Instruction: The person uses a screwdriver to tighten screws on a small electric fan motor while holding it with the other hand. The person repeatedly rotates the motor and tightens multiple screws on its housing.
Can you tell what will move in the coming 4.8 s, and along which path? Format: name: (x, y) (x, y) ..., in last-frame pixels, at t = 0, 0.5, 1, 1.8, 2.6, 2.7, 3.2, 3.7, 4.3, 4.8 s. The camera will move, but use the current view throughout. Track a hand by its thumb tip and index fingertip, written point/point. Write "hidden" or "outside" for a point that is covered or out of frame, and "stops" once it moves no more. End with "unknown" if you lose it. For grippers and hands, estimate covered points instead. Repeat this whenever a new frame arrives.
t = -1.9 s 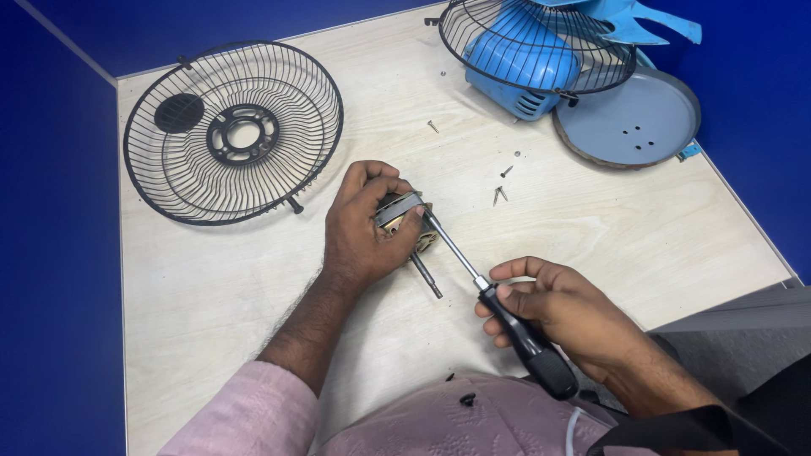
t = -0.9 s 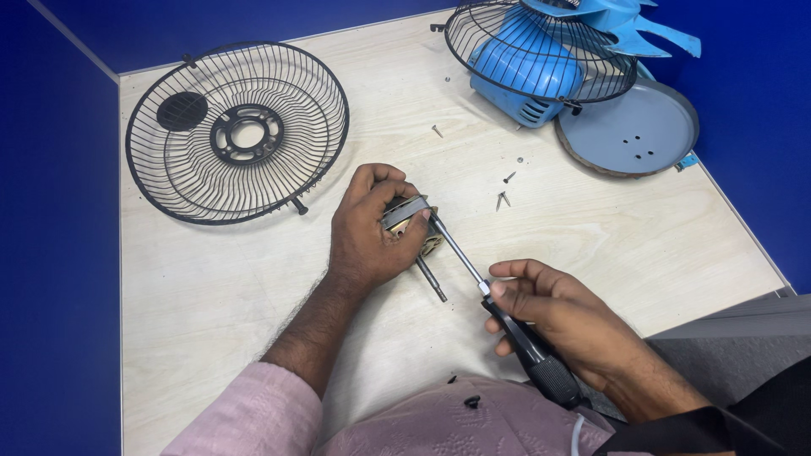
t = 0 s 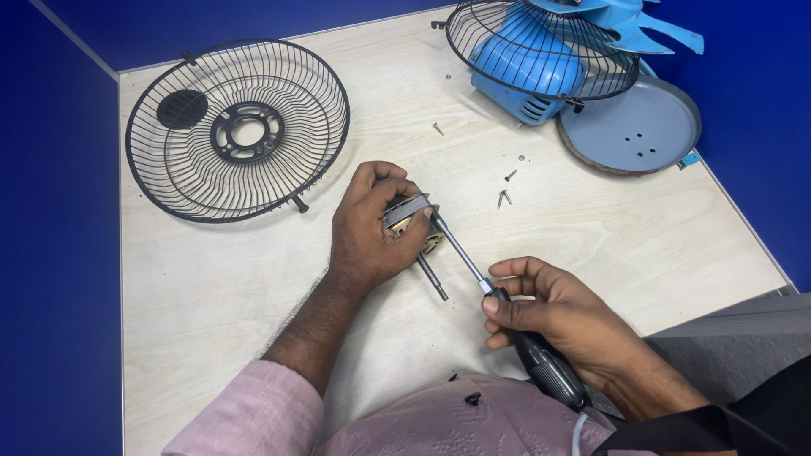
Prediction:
right hand: (493, 300)/(490, 279) (490, 299)/(486, 278) (489, 302)/(485, 284) (493, 285)/(487, 282) (498, 290)/(488, 295) (505, 277)/(481, 294) (483, 292)/(487, 298) (506, 271)/(490, 284) (482, 298)/(478, 288) (499, 279)/(482, 289)

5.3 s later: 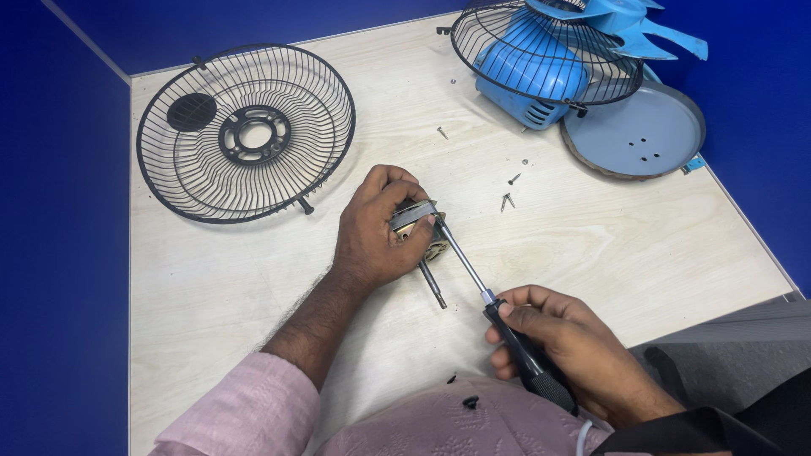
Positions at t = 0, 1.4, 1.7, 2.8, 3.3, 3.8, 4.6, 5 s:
black-handled screwdriver: (503, 319) (509, 321) (509, 322) (497, 332) (495, 324) (505, 304) stops
left hand: (429, 220)/(422, 201) (432, 228)/(421, 203) (431, 229)/(421, 206) (431, 229)/(422, 202) (449, 233)/(421, 200) (460, 229)/(418, 202) stops
right hand: (507, 303)/(497, 312) (489, 313)/(487, 322) (489, 311)/(487, 316) (497, 318)/(487, 318) (511, 310)/(496, 311) (525, 313)/(513, 295) (524, 297)/(522, 299) (526, 295)/(518, 298)

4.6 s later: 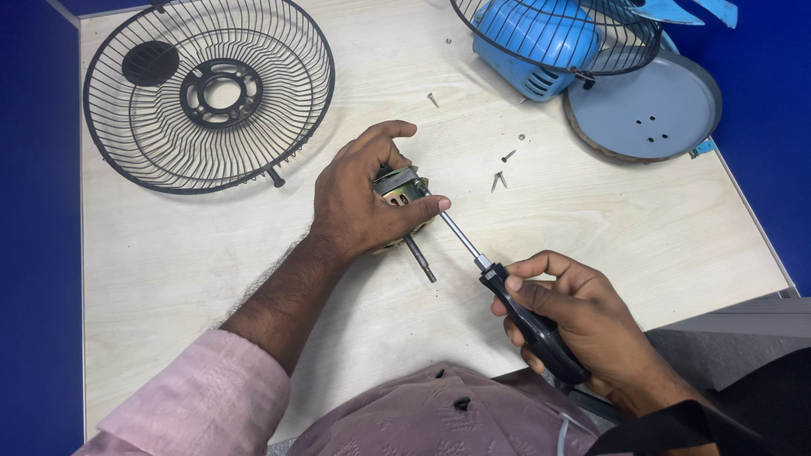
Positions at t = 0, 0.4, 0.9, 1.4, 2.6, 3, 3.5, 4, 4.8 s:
small metal fan motor: (399, 193) (401, 193) (401, 193) (405, 196) (407, 157) (336, 148) (317, 170) (317, 177) (373, 188)
black-handled screwdriver: (499, 284) (497, 287) (501, 294) (505, 307) (577, 238) (553, 224) (519, 209) (507, 202) (507, 202)
long silver bolt: hidden hidden hidden hidden hidden (406, 163) (406, 163) (396, 148) (413, 142)
left hand: (445, 205)/(404, 178) (444, 207)/(406, 180) (440, 207)/(405, 180) (450, 218)/(415, 163) (423, 194)/(388, 116) (354, 169)/(289, 109) (343, 189)/(287, 151) (341, 198)/(286, 160) (385, 209)/(332, 166)
right hand: (514, 282)/(512, 282) (516, 279)/(508, 281) (520, 278)/(506, 284) (517, 287)/(481, 299) (527, 263)/(532, 231) (516, 258)/(526, 225) (486, 225)/(502, 205) (398, 162)/(404, 153) (421, 163)/(419, 149)

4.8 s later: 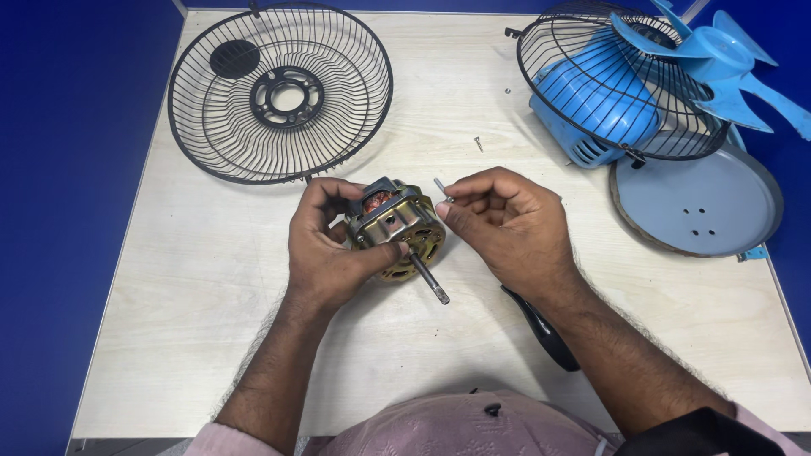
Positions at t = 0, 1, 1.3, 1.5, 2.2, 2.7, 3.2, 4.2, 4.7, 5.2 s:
small metal fan motor: (394, 222) (392, 226) (399, 230) (397, 226) (391, 229) (388, 225) (395, 228) (397, 242) stops
long silver bolt: (442, 189) (428, 216) (434, 216) (432, 216) hidden hidden hidden hidden hidden hidden
small metal nut: (557, 196) (557, 196) (557, 196) (557, 196) (554, 197) (456, 197) (426, 203) (410, 200) hidden hidden
left hand: (401, 244)/(362, 192) (405, 259)/(366, 213) (408, 264)/(379, 219) (405, 259)/(376, 220) (403, 265)/(373, 197) (407, 239)/(375, 186) (428, 210)/(426, 196) (405, 205)/(398, 199) (398, 192)/(394, 195) (403, 195)/(393, 196)
right hand: (445, 210)/(447, 196) (437, 228)/(438, 221) (437, 223)/(442, 218) (442, 227)/(453, 222) (565, 202)/(563, 199) (463, 198)/(454, 195) (438, 204)/(429, 208) (460, 255)/(464, 245) (483, 277)/(485, 266) (438, 237)/(439, 215)

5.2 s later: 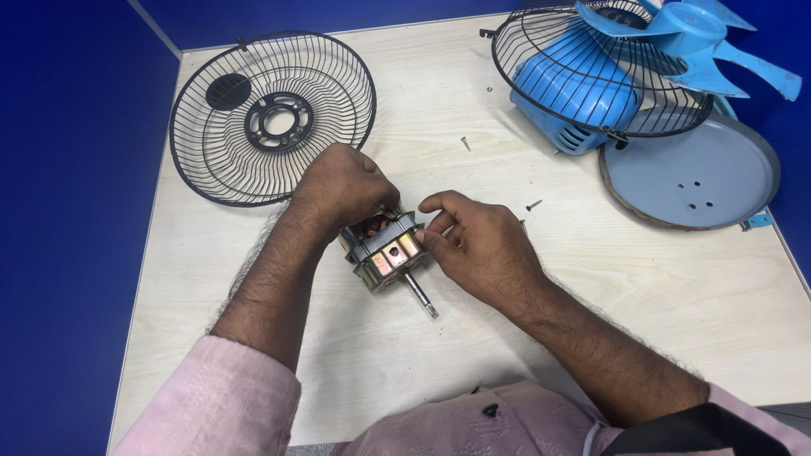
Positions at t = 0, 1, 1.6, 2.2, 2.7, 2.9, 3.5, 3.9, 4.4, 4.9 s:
small metal fan motor: (384, 244) (386, 244) (398, 235) (385, 206) stops
black-handled screwdriver: hidden hidden hidden (509, 300) (513, 286) (504, 285) (494, 279) (487, 290) (494, 277) (494, 277)
left hand: (391, 202)/(382, 203) (394, 231)/(386, 211) (419, 274)/(391, 205) (404, 237)/(376, 179) (404, 236)/(380, 179) stops
right hand: (426, 237)/(427, 216) (422, 237)/(422, 230) (424, 239)/(425, 228) (501, 292)/(532, 268) (496, 299)/(515, 287) (488, 300)/(507, 285) (477, 294)/(495, 281) (488, 274)/(479, 302) (489, 277)/(497, 281) (482, 279)/(485, 268)

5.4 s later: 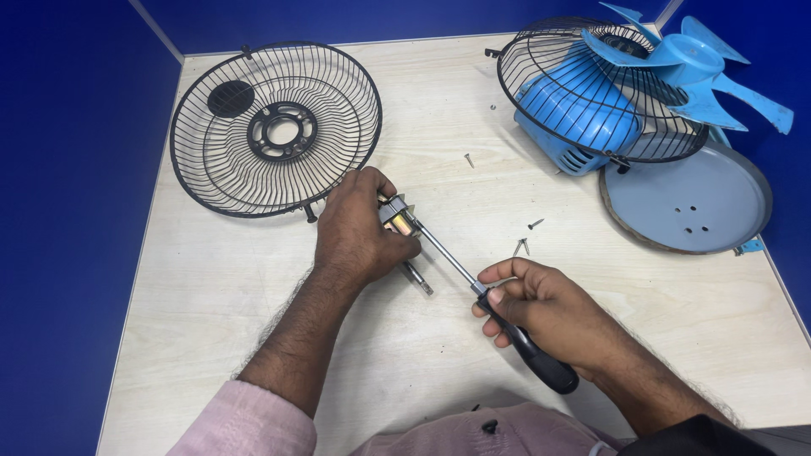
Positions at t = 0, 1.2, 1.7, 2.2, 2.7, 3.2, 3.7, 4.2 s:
black-handled screwdriver: (494, 308) (485, 314) (477, 321) (472, 323) (474, 323) (476, 318) (483, 313) (485, 310)
right hand: (490, 289)/(481, 285) (463, 313)/(469, 292) (463, 317)/(465, 300) (475, 307)/(465, 313) (483, 302)/(476, 323) (487, 304)/(478, 319) (487, 298)/(479, 307) (481, 301)/(477, 299)

